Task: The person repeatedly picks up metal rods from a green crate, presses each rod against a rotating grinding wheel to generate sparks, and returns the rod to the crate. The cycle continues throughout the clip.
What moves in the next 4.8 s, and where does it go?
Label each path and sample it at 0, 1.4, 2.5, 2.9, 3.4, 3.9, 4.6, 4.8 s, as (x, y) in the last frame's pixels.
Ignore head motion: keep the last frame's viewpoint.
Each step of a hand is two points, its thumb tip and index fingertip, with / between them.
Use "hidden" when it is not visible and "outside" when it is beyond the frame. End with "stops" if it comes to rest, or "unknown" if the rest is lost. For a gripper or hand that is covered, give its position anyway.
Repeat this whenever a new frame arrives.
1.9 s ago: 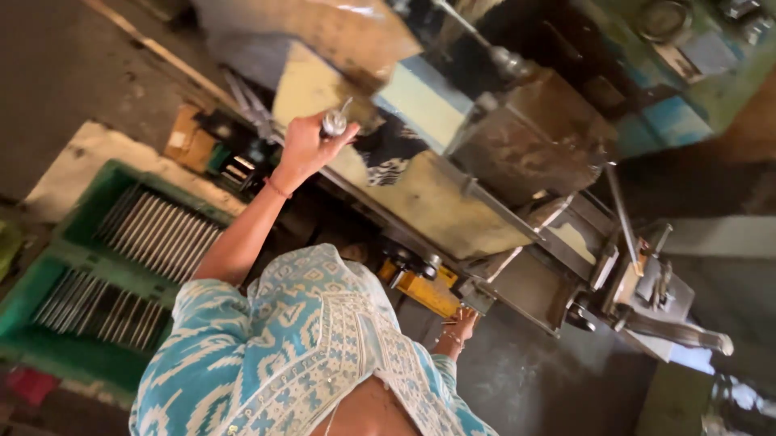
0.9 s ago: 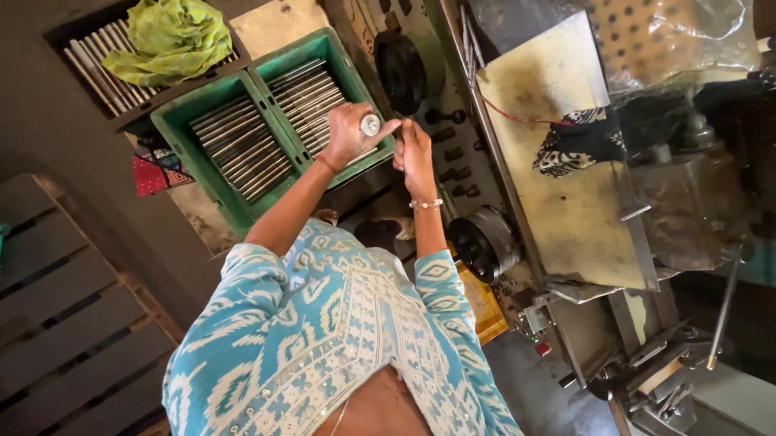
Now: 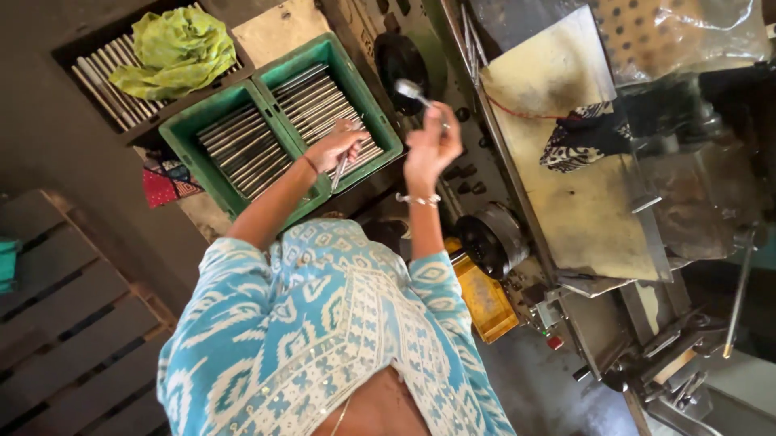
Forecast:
steel rod: hidden (279, 188) (437, 200) (443, 197) (437, 203) (438, 210) (440, 205) (452, 214)
ring-shaped metal clamp: (415, 93) (452, 220) (472, 185) (470, 188) (475, 189) (473, 200) (483, 201) (491, 207)
left hand: (373, 128)/(366, 128) (285, 182)/(270, 179) (467, 188)/(471, 177) (482, 206)/(481, 190) (492, 201)/(482, 194) (490, 216)/(482, 205) (495, 215)/(487, 210) (499, 220)/(491, 214)
right hand: (435, 111)/(434, 105) (461, 236)/(460, 231) (482, 211)/(483, 204) (495, 209)/(470, 215) (480, 211)/(490, 212) (481, 226)/(490, 226) (468, 235)/(468, 238) (474, 260)/(470, 257)

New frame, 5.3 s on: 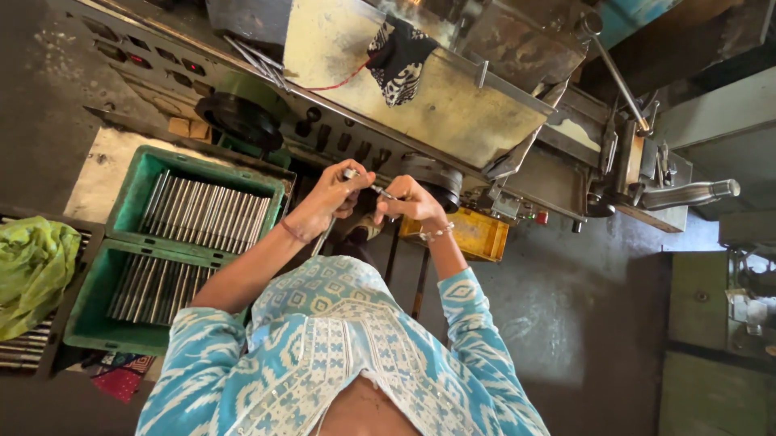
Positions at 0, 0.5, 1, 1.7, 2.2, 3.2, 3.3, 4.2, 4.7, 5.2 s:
steel rod: (332, 214) (325, 190) (380, 93) outside outside outside outside outside outside outside
ring-shaped metal clamp: (358, 178) (352, 156) (381, 85) hidden hidden outside outside outside stops
steel tailstock lever: (621, 82) (621, 82) (621, 82) (609, 91) (606, 97) (608, 91) (608, 91) (610, 86) (610, 90) (615, 82)
left hand: (372, 174)/(361, 179) (356, 156)/(351, 159) (398, 99)/(388, 90) outside outside outside outside outside outside outside
right hand: (380, 207)/(384, 217) (368, 185)/(388, 190) (513, 110)/(522, 128) (639, 111)/(627, 134) (640, 120)/(626, 144) (644, 121)/(631, 143) (644, 121)/(632, 144) (644, 120)/(628, 143) (632, 132)/(621, 150) (615, 142)/(625, 143)

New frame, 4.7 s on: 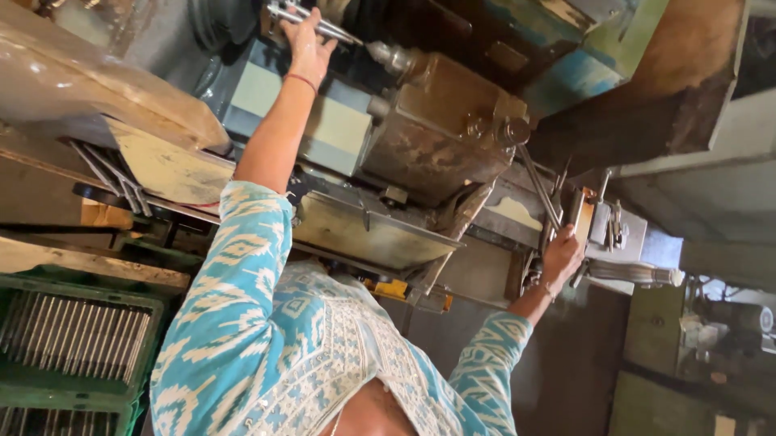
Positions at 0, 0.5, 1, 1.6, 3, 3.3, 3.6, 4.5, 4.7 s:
steel rod: (318, 27) (317, 23) (319, 24) (349, 37) hidden hidden hidden hidden hidden
steel rod: (315, 21) (317, 19) (315, 19) (340, 35) (123, 293) (100, 318) (96, 314) (117, 309) (137, 320)
ring-shaped metal clamp: (289, 6) (290, 4) (290, 3) hidden (88, 287) (75, 324) (31, 327) (65, 318) (96, 324)
flat metal snap gauge: (365, 213) (365, 213) (365, 213) (365, 213) (123, 303) (100, 334) (109, 356) (131, 357) (123, 345)
left hand: outside outside outside outside (83, 276)/(84, 261) (82, 308)/(81, 305) (20, 299)/(22, 297) (40, 291)/(50, 303) (74, 301)/(79, 312)
right hand: (571, 222)/(561, 234) (550, 235)/(562, 233) (560, 225)/(566, 235) (453, 296)/(444, 303) (151, 277)/(162, 273) (132, 295)/(143, 294) (145, 307)/(153, 302) (168, 314)/(179, 310) (150, 315)/(166, 304)

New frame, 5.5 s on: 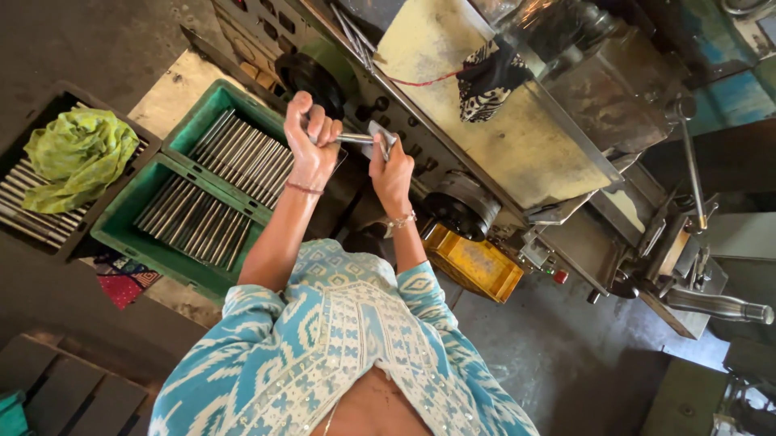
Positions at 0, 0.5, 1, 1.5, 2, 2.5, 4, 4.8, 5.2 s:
steel rod: (347, 137) (300, 131) (322, 124) (306, 147) (304, 153) (223, 141) hidden hidden hidden
steel rod: hidden hidden hidden hidden hidden hidden (343, 156) (351, 166) (370, 182)
ring-shaped metal clamp: (308, 124) (268, 108) (322, 120) (309, 144) (302, 121) (405, 139) (362, 141) (376, 138) (401, 154)
flat metal snap gauge: (380, 140) (577, 119) (563, 118) stops
left hand: (308, 99)/(306, 110) (283, 95)/(285, 111) (347, 113)/(336, 126) (336, 129)/(309, 145) (318, 123)/(317, 130) (243, 150)/(233, 136) (354, 155)/(352, 131) (397, 152)/(388, 143) (421, 168)/(411, 164)
right hand: (376, 140)/(380, 145) (564, 107)/(566, 114) (418, 135)/(410, 134) (346, 128)/(334, 134) (327, 117)/(325, 112) (422, 152)/(420, 147) (388, 156)/(382, 149) (419, 155)/(403, 167) (413, 179)/(428, 176)

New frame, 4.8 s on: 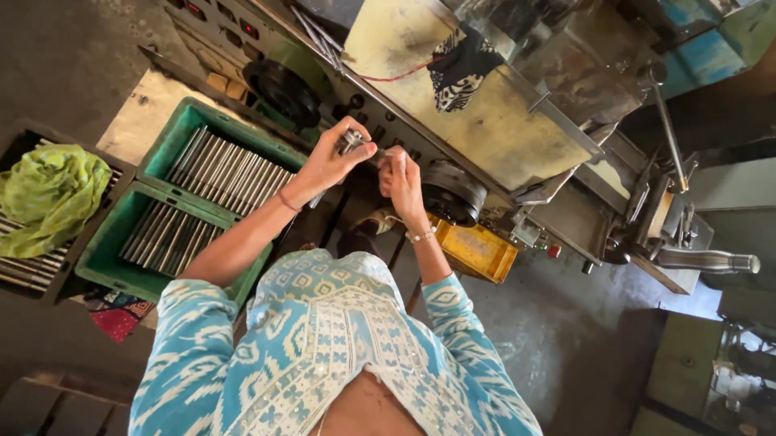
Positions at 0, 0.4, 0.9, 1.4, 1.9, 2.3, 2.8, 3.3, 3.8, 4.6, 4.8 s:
steel rod: (332, 172) (353, 186) (388, 170) (421, 158) (489, 115) (508, 58) (486, 10) (485, 9) outside outside outside
ring-shaped metal clamp: (354, 140) (381, 154) (410, 154) (456, 126) (520, 99) (530, 17) outside outside outside outside outside
steel tailstock lever: (671, 136) (671, 136) (671, 136) (671, 136) (671, 136) (671, 136) (655, 140) (652, 139) (658, 134) (672, 135) (672, 135)
left hand: (377, 152)/(366, 144) (403, 166)/(392, 163) (429, 168)/(417, 157) (476, 145)/(466, 139) (540, 114)/(528, 108) (550, 14)/(540, 20) outside outside outside outside outside
right hand: (400, 152)/(385, 165) (396, 177)/(411, 172) (432, 177)/(435, 166) (468, 183)/(469, 184) (534, 141)/(539, 149) (637, 137)/(632, 143) (675, 164)/(658, 189) (670, 176)/(653, 197) (677, 175)/(659, 193) (663, 226)/(637, 222) (566, 248)/(550, 243)

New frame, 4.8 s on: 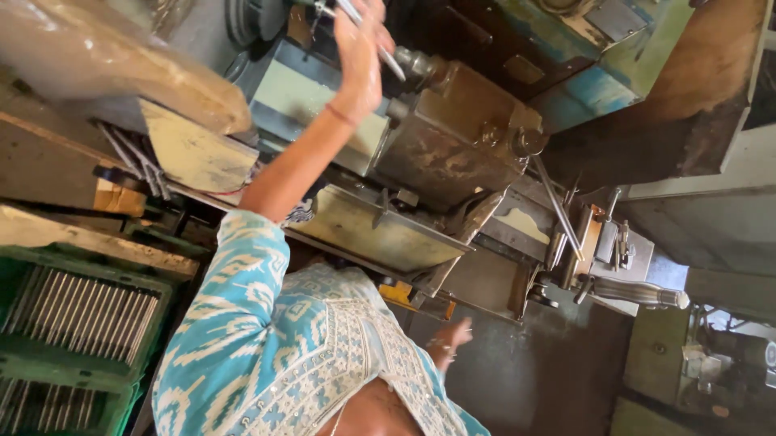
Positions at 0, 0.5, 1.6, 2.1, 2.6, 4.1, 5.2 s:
steel rod: (371, 36) (286, 170) (193, 275) (174, 309) (149, 339) (140, 316) (146, 335)
ring-shaped metal clamp: (297, 49) (295, 160) (172, 245) (175, 264) (145, 285) (168, 286) (148, 288)
flat metal snap gauge: (382, 208) (382, 208) (221, 277) (192, 310) (207, 308) (394, 223) (394, 223)
left hand: (375, 6)/(364, 14) (317, 170)/(316, 174) (164, 236)/(172, 219) (169, 268)/(178, 251) (136, 290)/(154, 272) (188, 271)/(174, 295) (165, 266)/(164, 286)
right hand: (488, 304)/(471, 301) (436, 308)/(429, 312) (241, 250)/(246, 253) (213, 278)/(219, 278) (225, 275)/(236, 282) (231, 275)/(223, 285) (175, 284)/(181, 271)

